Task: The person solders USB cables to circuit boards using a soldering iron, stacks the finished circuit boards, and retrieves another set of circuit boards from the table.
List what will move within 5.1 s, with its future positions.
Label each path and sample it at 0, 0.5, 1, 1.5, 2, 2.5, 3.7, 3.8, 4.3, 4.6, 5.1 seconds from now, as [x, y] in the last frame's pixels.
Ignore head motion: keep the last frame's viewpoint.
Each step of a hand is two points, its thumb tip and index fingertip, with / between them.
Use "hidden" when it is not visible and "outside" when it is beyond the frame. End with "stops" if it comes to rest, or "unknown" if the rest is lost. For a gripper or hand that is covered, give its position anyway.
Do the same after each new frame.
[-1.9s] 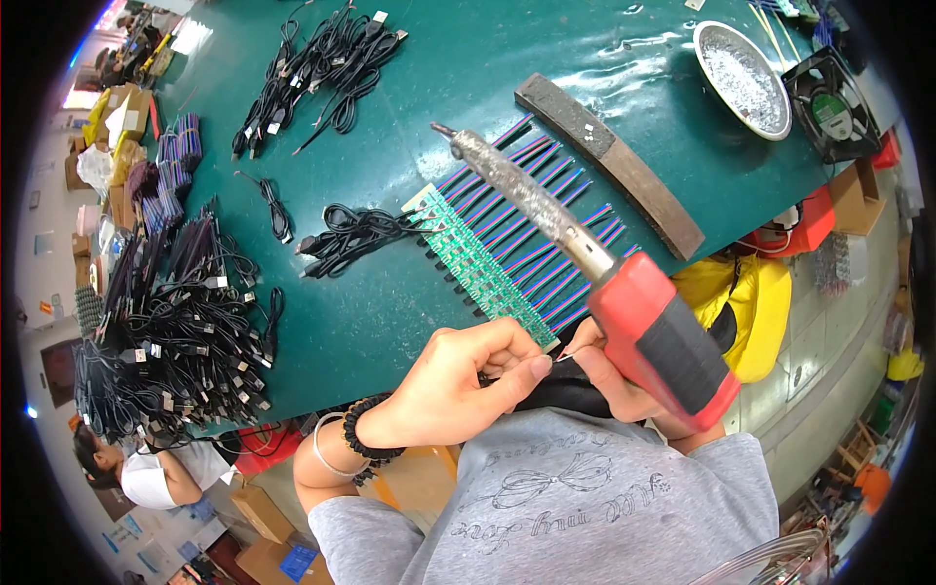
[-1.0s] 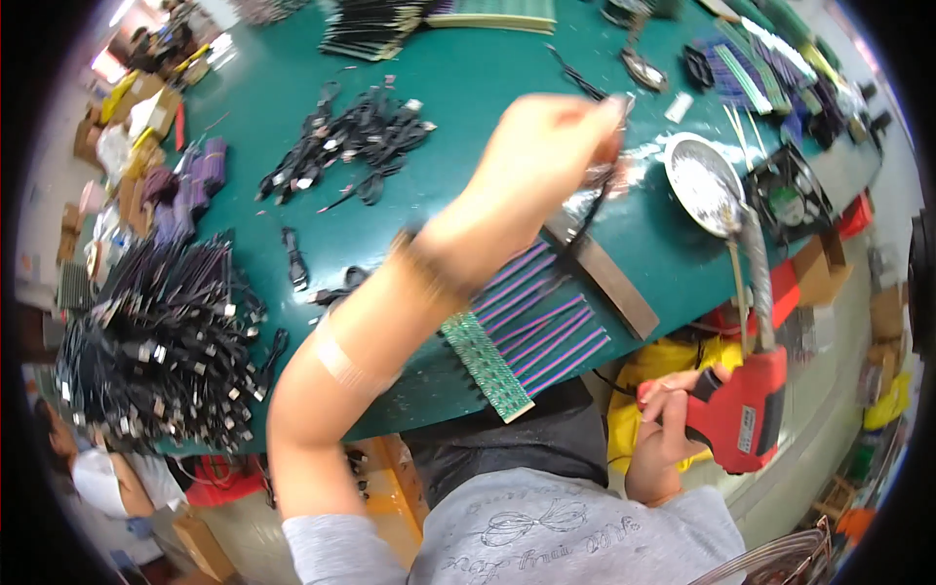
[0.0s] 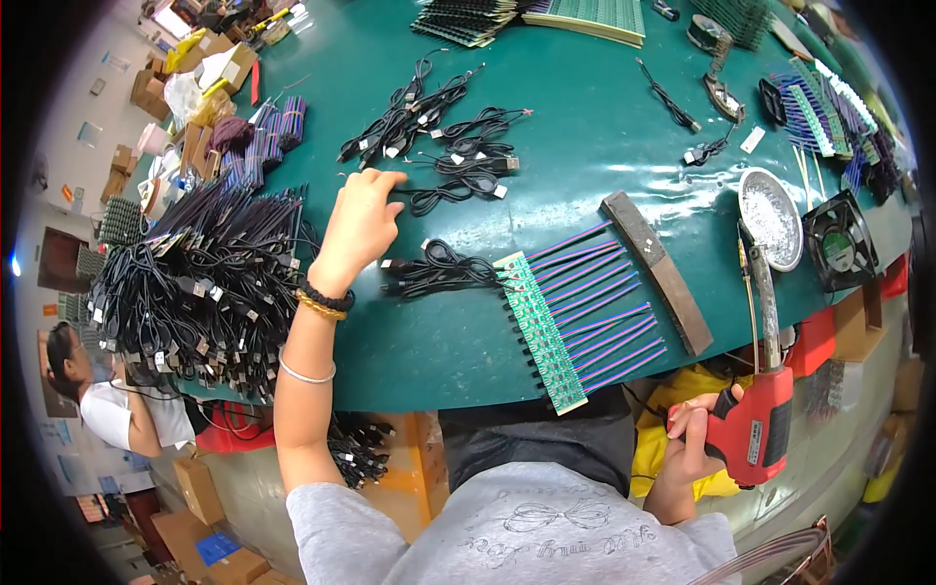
red soldering gun: [763, 383] [754, 384] [738, 384] [732, 384] [733, 395] [771, 397] [715, 391] [718, 397] [620, 334] [664, 354] [705, 393]
black USB cable: [465, 181] [465, 181] [465, 181] [465, 181] [465, 181] [465, 181] [444, 244] [465, 287] [526, 409] [487, 347] [429, 252]
black USB cable: [436, 196] [422, 199] [470, 238] [483, 225] [510, 280] [682, 162] stops
left hand: [391, 203]/[397, 185] [371, 189]/[371, 178] [477, 219]/[485, 191] [518, 230]/[517, 220] [561, 270]/[554, 269] [473, 153]/[449, 148] [439, 226]/[436, 208] [499, 293]/[508, 275] [549, 406]/[581, 403] [547, 397]/[562, 391] [503, 298]/[506, 288]
right hand: [696, 414]/[738, 379] [687, 415]/[726, 380] [669, 421]/[708, 381] [663, 421]/[699, 381] [654, 420]/[687, 379] [699, 418]/[744, 385] [647, 416]/[661, 403] [640, 428]/[647, 421] [579, 418]/[588, 392] [602, 407]/[607, 401] [697, 464]/[675, 384]

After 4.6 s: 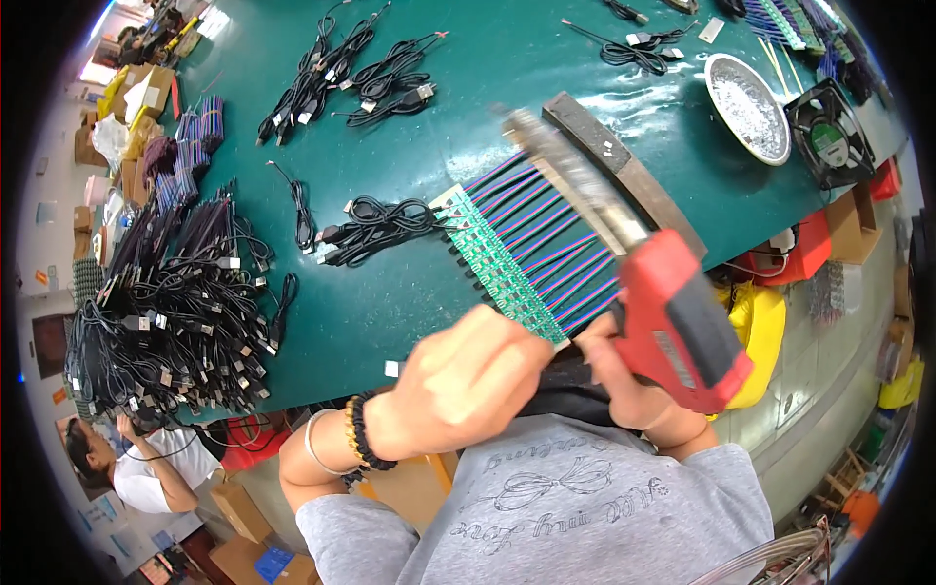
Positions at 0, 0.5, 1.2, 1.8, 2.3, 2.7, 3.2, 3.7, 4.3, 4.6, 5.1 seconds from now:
red soldering gun: [654, 275] [710, 316] [677, 332] [678, 341] [672, 330] [659, 326] [672, 321] [678, 321] [659, 338] [671, 335] [691, 299]
black USB cable: [445, 300] [363, 208] [461, 233] [459, 226] [456, 226] [456, 224] [450, 224] [448, 235] [374, 196] [372, 195] [372, 189]
left hand: [522, 347]/[536, 339] [454, 241]/[453, 229] [457, 234]/[456, 225] [455, 234]/[453, 227] [454, 235]/[451, 225] [459, 235]/[452, 225] [455, 234]/[450, 226] [458, 239]/[455, 229] [460, 241]/[452, 235] [459, 241]/[451, 234] [458, 210]/[435, 205]
right hand: [591, 346]/[596, 339] [712, 404]/[673, 307] [662, 384]/[660, 367] [658, 386]/[660, 399] [656, 384]/[649, 393] [638, 391]/[637, 384] [664, 386]/[643, 390] [688, 398]/[652, 372] [646, 402]/[637, 395] [652, 401]/[639, 392] [707, 386]/[655, 315]

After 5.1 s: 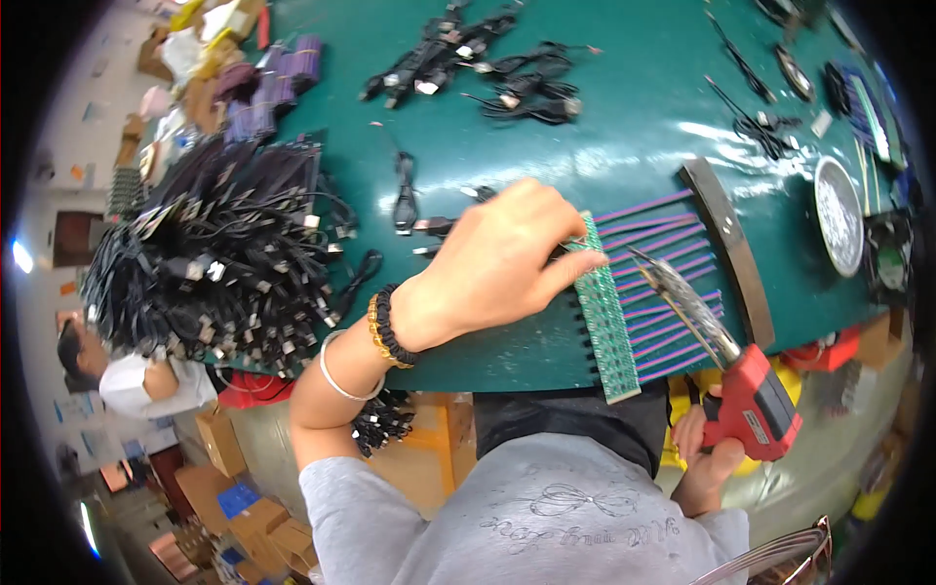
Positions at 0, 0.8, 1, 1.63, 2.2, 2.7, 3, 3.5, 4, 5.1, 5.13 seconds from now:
red soldering gun: [743, 373] [741, 358] [739, 362] [714, 398] [714, 402] [726, 391] [739, 394] [701, 411] [707, 405] [814, 358] [815, 359]
black USB cable: [484, 196] [508, 211] stops
black USB cable: [404, 195] [475, 291] [455, 262] [452, 251] [450, 250] [446, 250] [459, 225] [459, 223] [462, 223] [478, 239] [478, 239]
left hand: [569, 242]/[548, 231] [572, 328]/[579, 323] [562, 296]/[568, 290] [568, 288]/[561, 286] [566, 287]/[563, 285] [553, 285]/[568, 279] [545, 290]/[575, 287] [548, 292]/[578, 287] [553, 295]/[579, 286] [456, 118]/[457, 96] [455, 117]/[456, 99]
right hand: [738, 454]/[706, 378] [682, 419]/[702, 359] [682, 428]/[699, 364] [697, 461]/[688, 447] [684, 450]/[683, 442] [706, 468]/[699, 443] [739, 475]/[695, 420] [677, 462]/[674, 468] [685, 454]/[680, 449] [791, 419]/[797, 355] [790, 420]/[796, 356]

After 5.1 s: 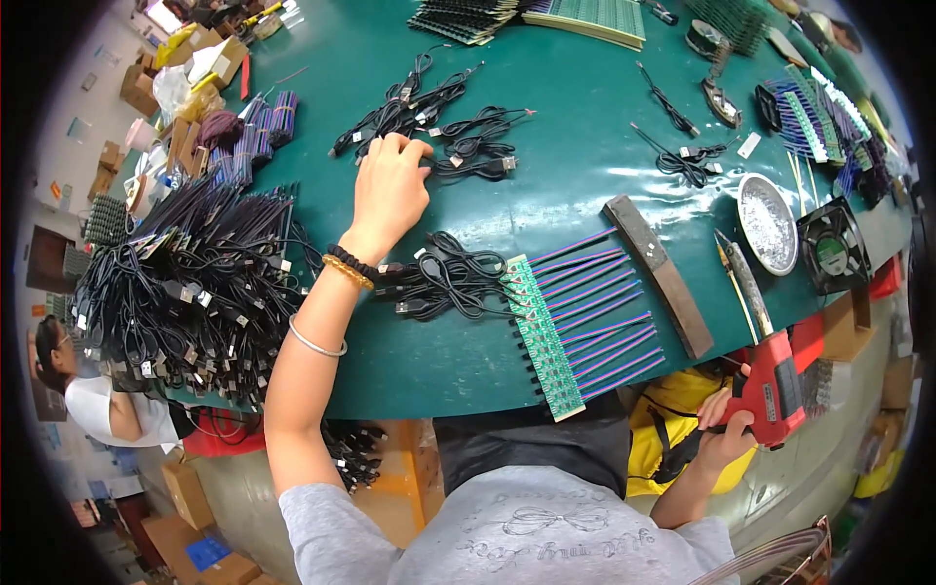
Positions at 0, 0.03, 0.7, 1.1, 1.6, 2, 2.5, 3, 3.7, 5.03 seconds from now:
red soldering gun: [765, 358] [765, 359] [716, 372] [676, 353] [659, 371] [659, 355] [696, 347] [657, 336] [697, 371] [664, 432]
black USB cable: [472, 168] [473, 165] [550, 343] [571, 400] [595, 403] [581, 410] [510, 394] [471, 384] [429, 328] [507, 334]
left hand: [423, 171]/[424, 152] [422, 170]/[423, 154] [525, 335]/[515, 319] [590, 399]/[587, 388] [588, 406]/[589, 399] [582, 412]/[580, 408] [583, 413]/[587, 407] [556, 426]/[567, 413] [515, 348]/[514, 344] [519, 328]/[514, 327]
right hand: [749, 416]/[749, 360] [748, 417]/[748, 361] [651, 420]/[680, 368] [599, 410]/[611, 387] [602, 417]/[610, 392] [599, 412]/[601, 402] [610, 412]/[632, 364] [601, 413]/[620, 353] [634, 426]/[649, 370] [646, 483]/[654, 478]

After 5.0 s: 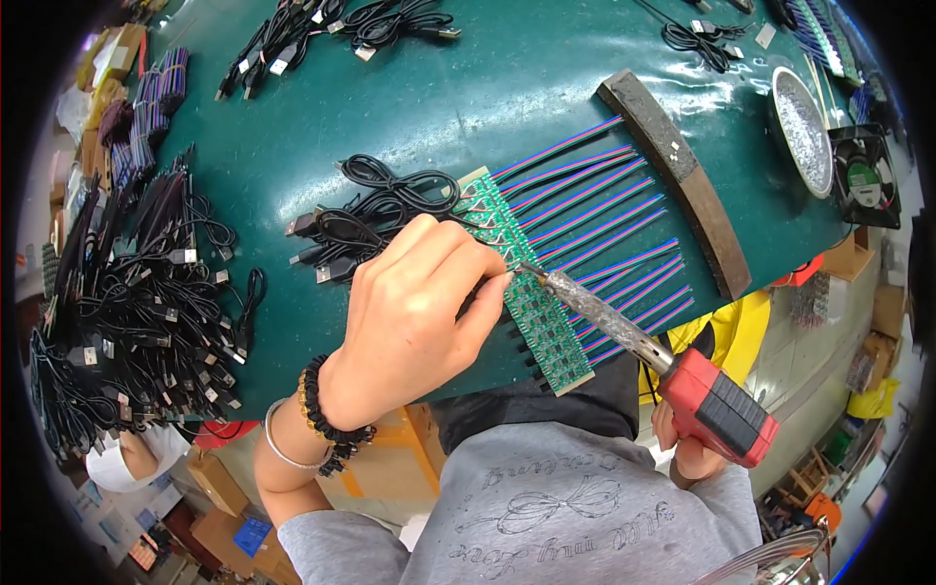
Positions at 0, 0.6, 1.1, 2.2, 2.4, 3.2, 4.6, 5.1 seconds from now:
red soldering gun: [684, 377] [718, 370] [710, 380] [676, 388] [682, 389] [675, 390] [724, 308] [726, 281]
black USB cable: [475, 292] [476, 277] [487, 266] hidden hidden hidden [387, 273] [402, 281]
left hand: [493, 275]/[485, 278] [490, 274]/[481, 265] [489, 277]/[476, 266] [480, 281]/[471, 271] [479, 283]/[470, 274] [478, 282]/[468, 273] [488, 291]/[496, 278] [322, 70]/[315, 44]
right hand: [665, 437]/[674, 434] [711, 463]/[669, 377] [713, 466]/[678, 450] [655, 441]/[656, 439] [656, 448]/[659, 452] [653, 441]/[667, 451] [665, 349]/[682, 322] [675, 313]/[691, 288]

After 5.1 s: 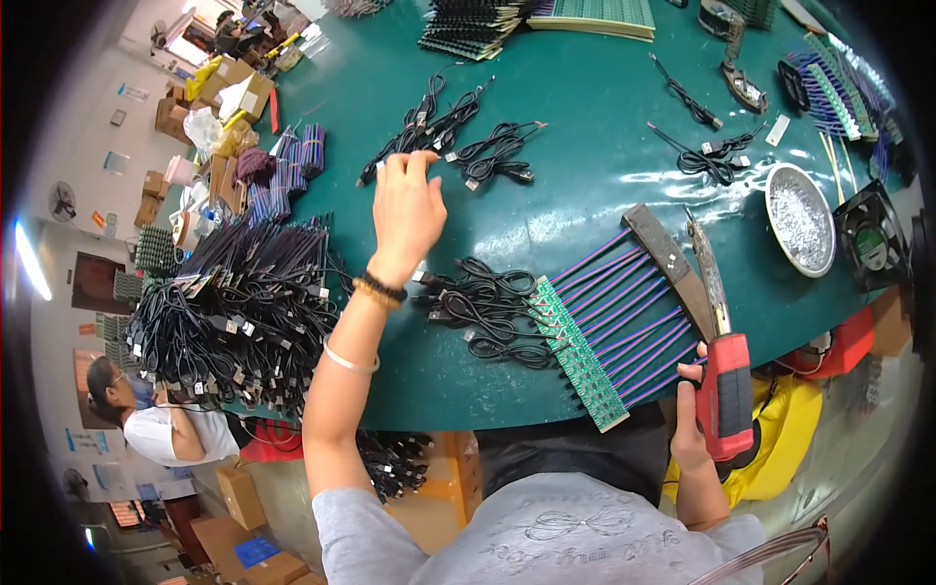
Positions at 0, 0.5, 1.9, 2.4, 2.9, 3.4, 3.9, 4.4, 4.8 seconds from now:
red soldering gun: [725, 358] [732, 366] [669, 399] [725, 434] [715, 449] [719, 447] [719, 455] stops
black USB cable: [497, 170] [441, 181] [560, 404] [549, 362] stops
left hand: [441, 182]/[437, 163] [382, 164]/[381, 162] [579, 411]/[580, 406] [562, 360]/[552, 357] [563, 360]/[554, 358] unknown
right hand: [683, 386]/[695, 364] [679, 383]/[687, 375] [635, 438]/[641, 423] [711, 514]/[692, 455] [693, 494]/[687, 492] [696, 488]/[690, 500] [694, 504]/[689, 508] stops

